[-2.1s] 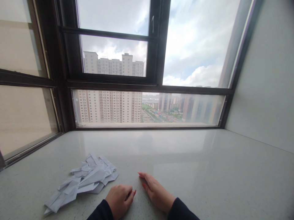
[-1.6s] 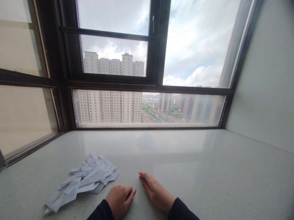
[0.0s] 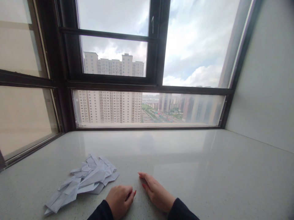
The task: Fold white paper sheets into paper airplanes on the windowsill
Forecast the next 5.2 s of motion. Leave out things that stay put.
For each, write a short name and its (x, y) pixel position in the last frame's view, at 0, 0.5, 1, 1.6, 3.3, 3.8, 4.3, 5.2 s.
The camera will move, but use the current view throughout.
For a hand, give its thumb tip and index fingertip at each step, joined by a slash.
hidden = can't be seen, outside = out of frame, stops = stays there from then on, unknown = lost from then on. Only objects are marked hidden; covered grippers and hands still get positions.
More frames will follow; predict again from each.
pile of folded white papers: (85, 181) (85, 181) (85, 181) (85, 181) (85, 181) (83, 181) (87, 180) (127, 188)
white paper airplane: (94, 178) (94, 178) (94, 178) (94, 178) (94, 178) hidden hidden (132, 189)
left hand: (134, 191)/(129, 202) (134, 191)/(129, 202) (135, 191)/(130, 201) (135, 191)/(130, 201) (117, 175)/(121, 166) (110, 175)/(108, 166) (95, 176)/(98, 170) (118, 173)/(123, 164)

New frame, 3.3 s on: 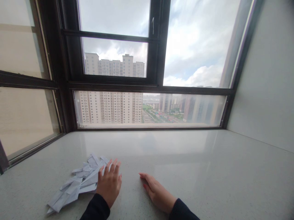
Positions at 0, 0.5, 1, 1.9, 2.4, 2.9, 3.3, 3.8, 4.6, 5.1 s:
pile of folded white papers: (85, 180) (85, 180) (88, 180) (128, 188) (123, 191) (121, 192) (125, 193) stops
white paper airplane: (93, 178) hidden hidden (133, 189) (131, 191) (129, 194) (133, 195) (137, 183) (117, 155) (117, 154)
white paper airplane: hidden hidden hidden (119, 204) (121, 214) (118, 213) (118, 209) (118, 209) (113, 211) (121, 194)
left hand: (118, 175)/(122, 166) (111, 175)/(108, 166) (96, 176)/(99, 170) (118, 173)/(124, 164) (125, 186)/(128, 189) (115, 175)/(123, 174) (115, 178)/(122, 178) (129, 183)/(128, 182) (116, 165)/(119, 161) (116, 164)/(118, 158)
right hand: (145, 186)/(139, 176) (145, 186)/(140, 176) (145, 186)/(139, 177) (142, 184)/(138, 174) (133, 185)/(136, 171) (127, 203)/(129, 175) (133, 216)/(130, 180) (135, 190)/(137, 164) outside/(117, 202) (131, 200)/(124, 196)

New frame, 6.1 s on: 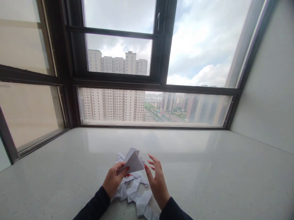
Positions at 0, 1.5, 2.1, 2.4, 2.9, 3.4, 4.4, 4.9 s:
white paper airplane: (131, 155) (139, 161) (139, 162) (140, 163) (140, 162) (124, 150) (118, 149) (117, 149)
white paper airplane: (134, 163) (139, 166) (140, 165) (140, 165) (140, 164) (125, 152) (118, 151) (117, 151)
left hand: (131, 169)/(131, 167) (135, 176)/(134, 163) (135, 176)/(137, 172) (135, 176)/(140, 172) (136, 178)/(140, 174) (125, 165)/(128, 158) (124, 170)/(123, 156) (115, 179)/(120, 155)
right hand: (147, 167)/(148, 157) (144, 168)/(146, 162) (144, 168)/(146, 162) (144, 168)/(147, 161) (143, 168)/(143, 171) (146, 165)/(145, 163) (139, 173)/(137, 176) (134, 182)/(132, 181)

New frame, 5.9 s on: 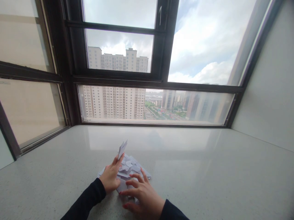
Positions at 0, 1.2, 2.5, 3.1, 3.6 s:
white paper airplane: (122, 150) (132, 155) (132, 160) (131, 159) (134, 162)
white paper airplane: (123, 151) (133, 157) (133, 161) (133, 161) (135, 164)
white paper airplane: (123, 187) (139, 161) (142, 167) (143, 168) (146, 165)
left hand: (116, 180)/(124, 154) (134, 168)/(137, 175) (139, 182)/(142, 181) (134, 173)/(140, 172) (134, 173)/(125, 154)
right hand: (124, 212)/(119, 197) (142, 167)/(145, 158) (141, 168)/(151, 151) (142, 166)/(150, 153) (146, 163)/(151, 153)

